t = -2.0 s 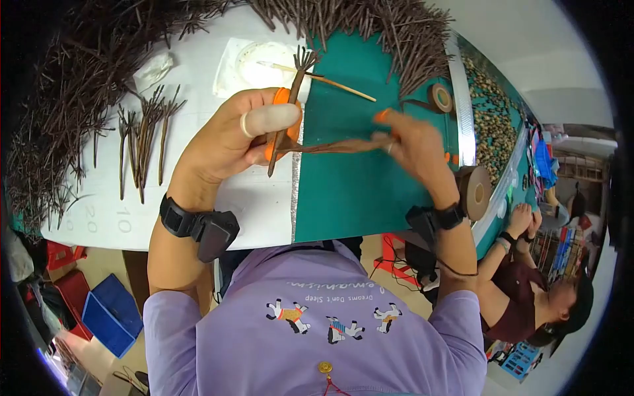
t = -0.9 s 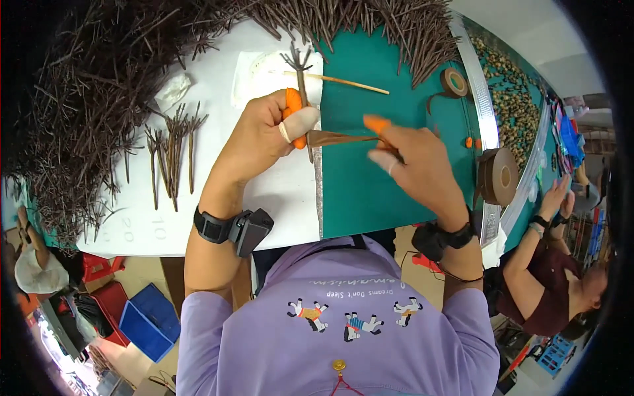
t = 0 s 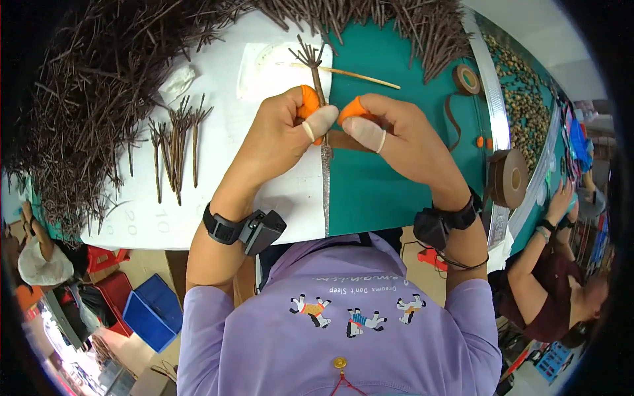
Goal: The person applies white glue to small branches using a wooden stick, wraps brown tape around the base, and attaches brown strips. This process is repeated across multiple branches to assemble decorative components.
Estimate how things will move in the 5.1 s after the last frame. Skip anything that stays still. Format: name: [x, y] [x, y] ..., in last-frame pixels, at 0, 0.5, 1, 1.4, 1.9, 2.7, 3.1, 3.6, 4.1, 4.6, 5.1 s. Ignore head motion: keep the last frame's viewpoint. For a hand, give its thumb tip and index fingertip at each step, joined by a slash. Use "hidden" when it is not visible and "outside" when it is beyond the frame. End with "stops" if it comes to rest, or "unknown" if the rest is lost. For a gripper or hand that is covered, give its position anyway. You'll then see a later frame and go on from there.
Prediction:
brown branch with long tape-wrapped stem: [319, 91] [316, 97] [320, 86] [320, 96] [317, 99] [311, 95] [314, 94] [316, 102] [304, 104] [319, 96] [329, 88]
brown paper tape strip: [344, 141] [335, 132] [338, 127] [340, 130] [342, 132] [340, 127] [341, 131] [341, 137] [330, 136] [345, 132] [434, 135]
left hand: [334, 111]/[319, 126] [325, 108]/[325, 122] [327, 96]/[329, 109] [339, 107]/[328, 121] [334, 113]/[330, 125] [336, 102]/[333, 121] [340, 111]/[328, 132] [338, 117]/[333, 132] [332, 115]/[332, 128] [335, 110]/[322, 128] [342, 108]/[337, 123]
right hand: [351, 128]/[353, 128] [345, 133]/[349, 133] [345, 125]/[344, 131] [347, 131]/[346, 136] [355, 130]/[355, 130] [347, 129]/[348, 131] [347, 132]/[349, 133] [352, 139]/[352, 139] [342, 145]/[346, 145] [352, 129]/[350, 130] [346, 139]/[344, 136]

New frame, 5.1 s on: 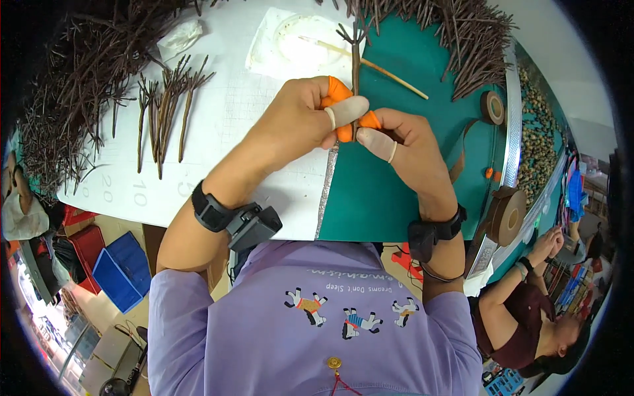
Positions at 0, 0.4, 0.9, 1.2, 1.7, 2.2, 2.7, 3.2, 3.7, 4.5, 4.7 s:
brown branch with long tape-wrapped stem: [356, 81] [364, 65] [400, 102] [412, 118] [349, 39] [402, 89] [347, 170] [270, 62] [316, 38] [319, 54] [322, 54]
thin wooden glue stick: [371, 64] [371, 64] [371, 64] [371, 64] [371, 64] [371, 64] [371, 64] [375, 68] [364, 63] [359, 59] [358, 59]
brown paper tape strip: [458, 166] [456, 168] [456, 170] [451, 160] [420, 117] [438, 144] [379, 189] [345, 178] stops
left hand: [365, 108]/[354, 121] [356, 113]/[351, 110] [360, 125]/[356, 111] [371, 124]/[375, 109] [355, 95]/[348, 80] [389, 164]/[395, 153] [341, 218]/[341, 205] [296, 94]/[314, 92] [352, 72]/[353, 72] [346, 70]/[358, 78] [351, 74]/[357, 79]
right hand: [359, 140]/[357, 135] [366, 123]/[367, 126] [371, 126]/[366, 131] [385, 110]/[370, 113] [449, 86]/[412, 70] [485, 149]/[397, 70] [409, 173]/[395, 120] [421, 120]/[414, 102] [373, 88]/[375, 82] [377, 85]/[369, 87] [379, 87]/[377, 85]

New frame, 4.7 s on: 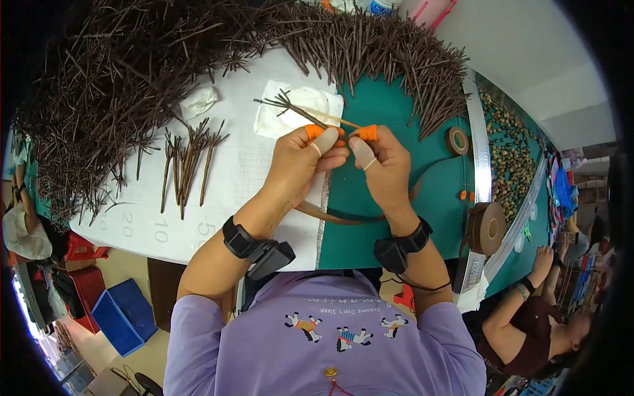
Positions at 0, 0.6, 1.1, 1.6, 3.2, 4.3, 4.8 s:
brown branch with long tape-wrapped stem: [311, 119] [289, 107] [259, 95] [256, 93] hidden [277, 103] [295, 115]
thin wooden glue stick: [339, 120] [348, 125] [347, 110] [349, 111] [350, 115] [349, 122] [350, 124]
left hand: [334, 133]/[339, 136] [314, 115]/[320, 108] [282, 96]/[288, 90] [279, 96]/[285, 88] unknown
right hand: [356, 141]/[355, 139] [364, 144]/[365, 132] [374, 127]/[372, 116] [381, 126]/[374, 113] [382, 130]/[376, 121] [370, 138]/[372, 131] [348, 147]/[351, 134]

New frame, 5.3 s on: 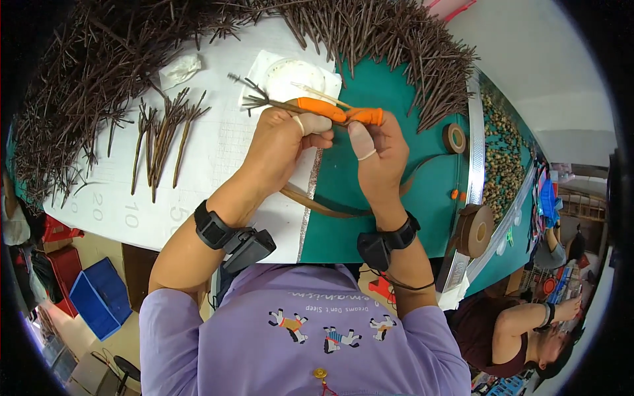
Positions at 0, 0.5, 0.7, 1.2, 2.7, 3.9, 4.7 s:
brown branch with long tape-wrapped stem: [294, 109] [306, 105] [300, 101] [299, 100] [296, 94] [297, 98] [297, 101]
thin wooden glue stick: [337, 101] [347, 106] [346, 106] [347, 106] [343, 104] [349, 107] [349, 107]
left hand: [323, 121]/[333, 116] [333, 115]/[338, 113] [329, 112]/[331, 110] [329, 112]/[331, 106] [322, 102]/[326, 99] [323, 109]/[323, 85] [317, 112]/[322, 86]
right hand: [352, 128]/[354, 120] [365, 125]/[366, 109] [359, 127]/[361, 109] [347, 134]/[356, 123] [350, 134]/[359, 119] [350, 136]/[355, 117] [362, 136]/[357, 119]

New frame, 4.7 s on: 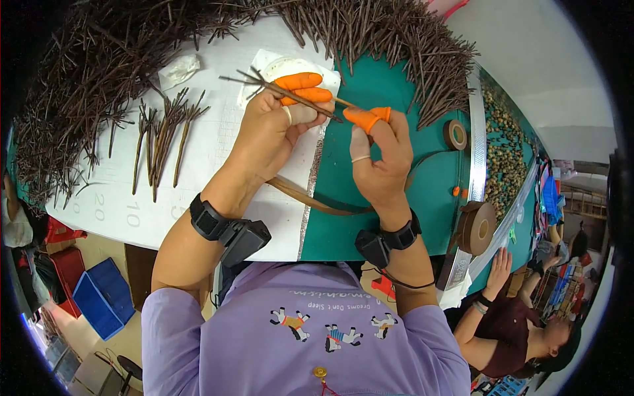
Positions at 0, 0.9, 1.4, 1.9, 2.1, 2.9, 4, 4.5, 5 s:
brown branch with long tape-wrapped stem: [295, 98] [291, 80] hidden hidden hidden hidden hidden hidden hidden
thin wooden glue stick: [347, 104] [346, 105] [342, 99] [340, 96] [331, 97] [369, 113] [371, 114] [363, 115] [355, 116]
small brown forked branch: hidden hidden hidden hidden hidden hidden hidden [325, 72] [232, 35]
small brown forked branch: hidden hidden hidden hidden hidden hidden hidden [389, 87] [370, 80]
left hand: [314, 109]/[319, 83] [296, 119]/[292, 85] [156, 155]/[151, 131] [404, 156]/[412, 136] [395, 149]/[405, 126] [358, 118]/[358, 97] [331, 96]/[337, 85] [343, 98]/[350, 88] [253, 65]/[266, 52]
right hand: [361, 132]/[355, 115] [375, 119]/[371, 103] [375, 114]/[376, 94] [426, 111]/[424, 80] [420, 113]/[415, 81] [405, 98]/[409, 86] [447, 80]/[441, 74] [375, 103]/[364, 95] [385, 82]/[381, 72]

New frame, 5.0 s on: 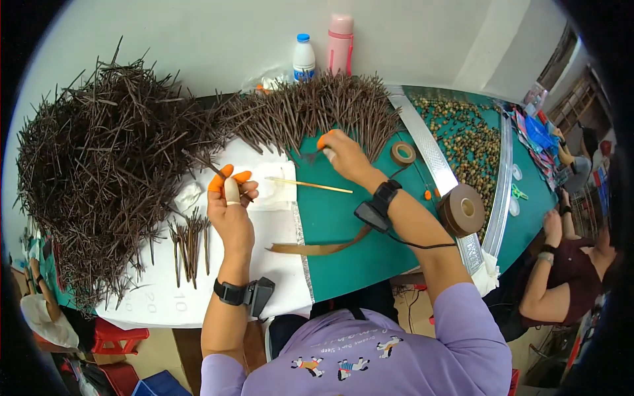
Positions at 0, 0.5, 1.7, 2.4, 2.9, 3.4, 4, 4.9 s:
thin wooden glue stick: [311, 185] [311, 185] [305, 171] [295, 174] [295, 167] [291, 167] [304, 169] [312, 177]
brown paper tape strip: [317, 249] [317, 249] [317, 249] [317, 249] [317, 249] [317, 249] [317, 249] [343, 216]
small brown forked branch: [210, 166] [221, 169] [238, 171] [238, 171] [251, 169] [256, 170] [249, 170] [300, 183]
left hand: [229, 181]/[234, 169] [228, 181]/[233, 173] [240, 181]/[242, 177] [242, 181]/[241, 177] [254, 182]/[255, 178] [258, 184]/[256, 181] [253, 184]/[251, 179] [290, 198]/[292, 188]
right hand: [327, 149]/[321, 144] [315, 158]/[317, 149] [326, 171]/[318, 166] [320, 172]/[313, 167] [318, 170]/[314, 163] [316, 171]/[314, 164] [322, 170]/[318, 165] [321, 195]/[320, 191]

